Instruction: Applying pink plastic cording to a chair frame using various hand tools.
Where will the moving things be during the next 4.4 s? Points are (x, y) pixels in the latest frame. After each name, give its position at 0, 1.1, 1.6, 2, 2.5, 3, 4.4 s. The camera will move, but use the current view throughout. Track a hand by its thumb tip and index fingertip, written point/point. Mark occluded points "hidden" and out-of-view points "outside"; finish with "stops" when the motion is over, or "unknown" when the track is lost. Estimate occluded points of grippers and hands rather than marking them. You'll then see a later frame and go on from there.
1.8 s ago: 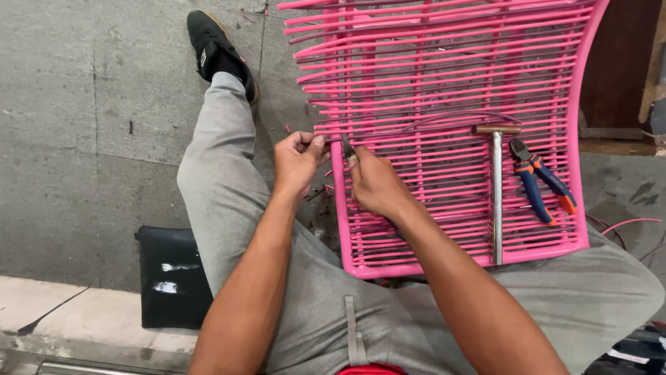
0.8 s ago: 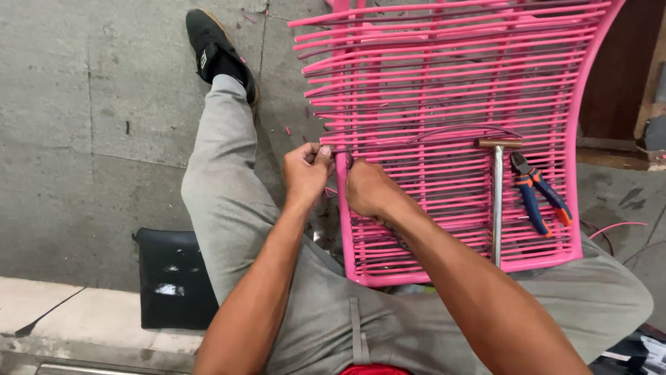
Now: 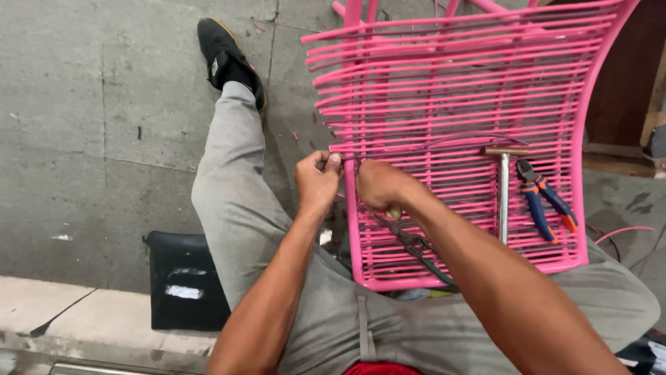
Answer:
pink corded chair frame: (460, 146) (449, 139) (457, 129) (462, 133) (463, 134) (460, 120) (450, 136)
knife with pale wooden handle: (391, 210) (454, 212) stops
metal-handled hammer: (505, 193) (497, 192) (486, 195) (373, 192) (373, 188) (363, 183) (384, 198)
left hand: (337, 155)/(341, 161) (345, 158)/(337, 152) (333, 144)/(331, 137) (332, 135)/(338, 151) (328, 133)/(337, 146) (330, 131)/(332, 153) (334, 131)/(345, 142)
right hand: (362, 188)/(373, 201) (467, 213)/(493, 195) (472, 214)/(483, 192) (376, 216)/(370, 182) (372, 209)/(369, 174) (375, 213)/(367, 177) (395, 223)/(391, 191)

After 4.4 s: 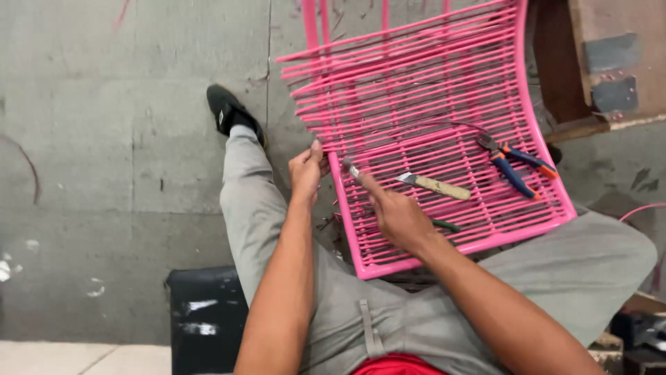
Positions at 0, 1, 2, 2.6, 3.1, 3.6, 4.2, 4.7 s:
pink corded chair frame: (421, 135) (424, 110) (412, 139) (391, 135) stops
metal-handled hammer: (361, 179) (446, 185) (497, 229) stops
thick pink plastic strip: hidden hidden (601, 246) (601, 246) (601, 246) (601, 246) (548, 249) (534, 269)
left hand: (317, 140)/(329, 149) (352, 156)/(334, 157) (412, 176)/(415, 142) (318, 166)/(305, 169) unknown
right hand: (372, 196)/(363, 167) (452, 203)/(461, 190) outside (560, 271)/(557, 276) (514, 257)/(510, 258) (522, 259)/(521, 261) (567, 234)/(563, 236) (627, 223)/(615, 215)

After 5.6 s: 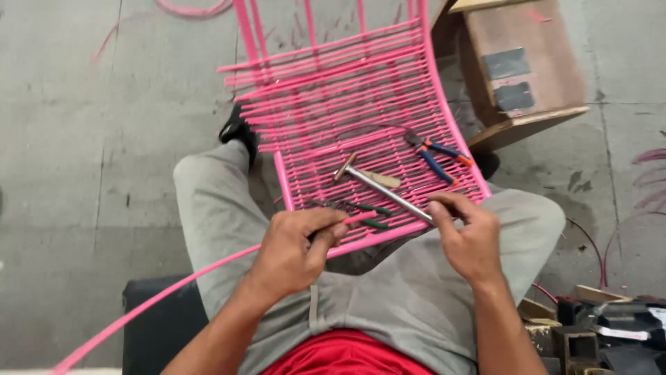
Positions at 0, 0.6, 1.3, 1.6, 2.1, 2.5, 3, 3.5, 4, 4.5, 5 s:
pink corded chair frame: (354, 130) (354, 130) (354, 130) (354, 130) (354, 130) (354, 130) (352, 131) (365, 135) (361, 144) (358, 139) (362, 130)
thick pink plastic strip: (203, 272) (203, 255) (231, 235) (234, 224) (236, 229) (227, 263) (228, 276) (228, 276) (242, 286) (238, 278) (262, 256)
thin dark pink strip: (373, 126) (373, 126) (373, 126) (368, 142) (375, 132) (239, 207) (224, 234) (224, 238) (244, 251) (245, 249) (291, 215)
left hand: (338, 227)/(347, 218) (330, 199)/(331, 192) (321, 168)/(319, 163) (324, 155)/(324, 149) (324, 155)/(322, 151) (330, 167)/(330, 162) (313, 178)/(312, 174) (315, 180)/(314, 176) (325, 190)/(325, 186) (337, 186)/(335, 182) (384, 160)/(381, 158)
right hand: (434, 203)/(433, 195) (381, 217)/(379, 209) (404, 136)/(405, 131) (393, 142)/(395, 137) (400, 129)/(398, 127) (358, 163)/(354, 168) (472, 165)/(472, 176) (463, 201)/(463, 211) (460, 194)/(459, 206) (460, 188)/(469, 182) (391, 165)/(387, 160)

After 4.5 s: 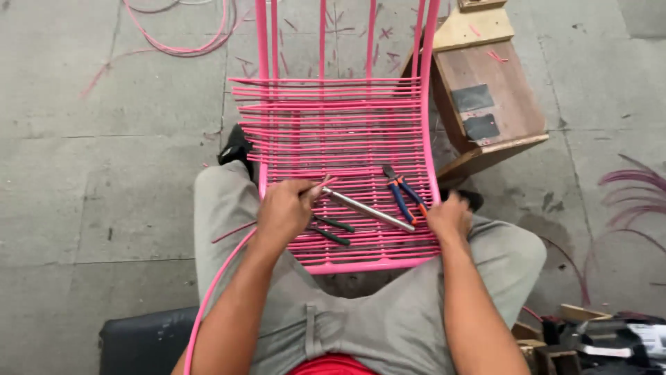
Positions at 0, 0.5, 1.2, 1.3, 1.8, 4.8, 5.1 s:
pink corded chair frame: (343, 151) (344, 139) (344, 139) (344, 139) (344, 139) (332, 166) (327, 171)
thick pink plastic strip: (227, 266) (250, 245) (255, 219) (256, 218) (258, 197) (296, 145) (303, 145)
thin dark pink strip: (234, 231) (290, 186) (326, 139) (329, 135) (353, 98) hidden hidden
left hand: (320, 183)/(318, 180) (361, 159)/(359, 158) (367, 155)/(366, 154) (368, 155)/(368, 153) (384, 145)/(384, 143) (390, 107)/(389, 106) (386, 111)/(386, 108)
right hand: (436, 195)/(444, 190) (369, 166)/(366, 163) (376, 157)/(375, 154) (376, 158)/(375, 155) (390, 150)/(390, 147) unknown

